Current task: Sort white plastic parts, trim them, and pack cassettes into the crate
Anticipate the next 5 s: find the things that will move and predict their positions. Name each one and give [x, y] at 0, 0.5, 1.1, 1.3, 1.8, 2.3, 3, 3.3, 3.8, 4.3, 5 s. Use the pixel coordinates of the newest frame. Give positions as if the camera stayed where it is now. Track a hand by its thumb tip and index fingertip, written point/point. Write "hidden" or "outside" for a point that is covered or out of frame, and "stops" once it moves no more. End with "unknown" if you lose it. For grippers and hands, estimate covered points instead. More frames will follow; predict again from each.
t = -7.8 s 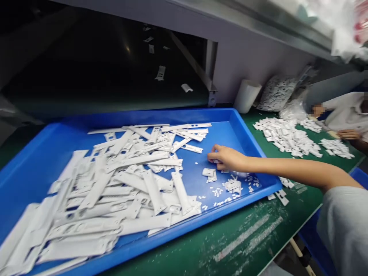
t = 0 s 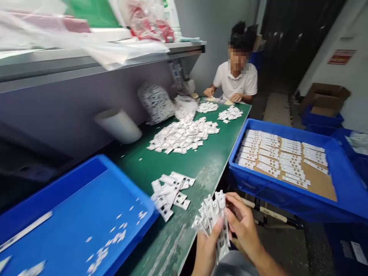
bunch of white cassettes: [214, 221] [233, 199] [254, 185] [250, 176] [234, 152] [269, 153] [252, 159] [250, 161] [246, 160] stops
white slotted cassette: hidden [250, 191] [285, 184] [281, 173] [320, 159] [310, 167] [310, 162] stops
white slotted cassette: hidden hidden hidden hidden hidden hidden hidden hidden [257, 158] [310, 162] [305, 164]
left hand: [220, 217]/[220, 213] [240, 192]/[236, 191] [265, 179]/[260, 181] [259, 170]/[254, 172] [243, 147]/[237, 149] [280, 155]/[273, 159] [263, 162]/[258, 163] [261, 162]/[255, 164] [256, 161]/[253, 164] [253, 158]/[250, 159] [256, 161]/[250, 158]
right hand: [224, 209]/[219, 198] [255, 189]/[249, 183] [290, 179]/[291, 174] [286, 168]/[288, 157] [318, 158]/[316, 148] [309, 167]/[310, 165] [311, 166]/[309, 163] [308, 160]/[308, 158] [256, 157]/[256, 161] [313, 158]/[313, 157] [300, 162]/[301, 161]

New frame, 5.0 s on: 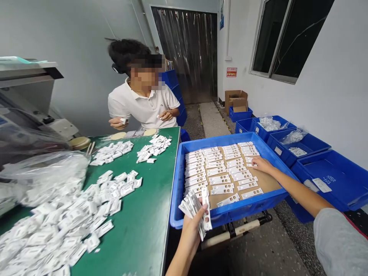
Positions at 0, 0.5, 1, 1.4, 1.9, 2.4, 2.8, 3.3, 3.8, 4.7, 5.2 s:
bunch of white cassettes: [197, 209] [192, 213] [191, 211] [192, 211] [191, 210] [188, 206] [202, 213] [206, 211] [200, 211] [205, 214] [203, 214]
white slotted cassette: hidden [220, 193] [255, 166] [257, 170] [254, 170] [256, 169] stops
white slotted cassette: hidden hidden hidden hidden hidden hidden [209, 247] [209, 270] [260, 176] stops
left hand: [210, 204]/[204, 199] [204, 202]/[202, 202] [197, 205]/[196, 203] [198, 204]/[199, 204] [196, 202]/[200, 204] [197, 202]/[201, 203] [215, 213]/[216, 210] [218, 207]/[218, 214] [210, 204]/[211, 204] [212, 209]/[214, 206] [210, 205]/[214, 205]
right hand: [249, 164]/[249, 163] [226, 183]/[216, 184] [252, 167]/[252, 164] [252, 170]/[253, 168] [250, 169]/[252, 167] unknown

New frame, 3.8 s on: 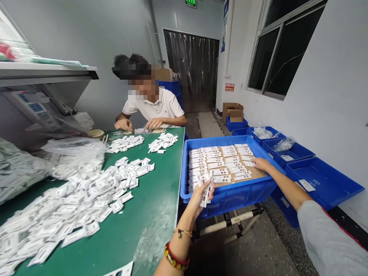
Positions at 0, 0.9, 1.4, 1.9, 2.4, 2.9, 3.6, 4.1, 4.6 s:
white slotted cassette: hidden hidden hidden hidden [227, 183] [254, 163] [250, 166] [252, 167] [253, 168]
right hand: [249, 160]/[249, 157] [249, 167]/[249, 164] [251, 168]/[251, 165] [235, 161]/[234, 162] [234, 173]/[229, 173] [252, 156]/[252, 155] [249, 169]/[248, 167] [250, 169]/[250, 167] unknown

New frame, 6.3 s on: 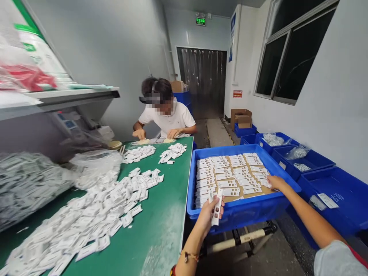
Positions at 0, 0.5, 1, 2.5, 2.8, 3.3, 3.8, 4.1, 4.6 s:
bunch of white cassettes: [217, 207] [216, 207] [214, 208] [213, 206] [214, 202] [215, 198] [216, 199] [216, 201] outside
white slotted cassette: hidden hidden [220, 205] [273, 186] [272, 189] [274, 190] [276, 188] hidden hidden
left hand: [222, 196]/[224, 198] [222, 197]/[225, 199] [223, 197]/[224, 206] [222, 194]/[224, 202] [220, 193]/[222, 203] [221, 191]/[222, 203] [221, 196]/[223, 200] [223, 195]/[229, 202] outside
right hand: [267, 185]/[267, 182] [264, 186]/[263, 184] [221, 197]/[220, 201] [279, 189]/[277, 186] [279, 198]/[275, 191] [281, 195]/[277, 191] [274, 186]/[277, 184] [261, 185]/[261, 188] outside

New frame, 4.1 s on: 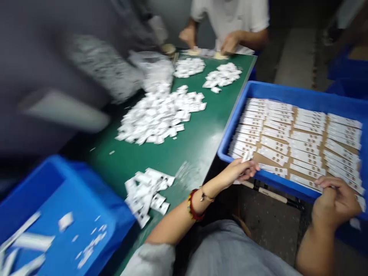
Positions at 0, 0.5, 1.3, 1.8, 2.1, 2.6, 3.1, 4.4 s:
bunch of white cassettes: [244, 163] [117, 259] [122, 244] [133, 256] [159, 218] [166, 214] hidden hidden
small bunch of white cassettes: hidden hidden [143, 217] [154, 192] [137, 182] [155, 169] [155, 178] [150, 178]
left hand: [257, 165]/[260, 174] [136, 243]/[138, 255] [112, 256]/[142, 235] [136, 252]/[145, 249] [162, 227]/[160, 210] [163, 225]/[160, 214] [158, 218]/[157, 208] [173, 217]/[168, 202]
right hand: [326, 184]/[321, 188] [162, 185]/[158, 177] [136, 213]/[139, 219] [142, 194]/[161, 197] [141, 186]/[144, 182] [140, 155]/[145, 161] [146, 192]/[159, 184] [150, 185]/[157, 179]

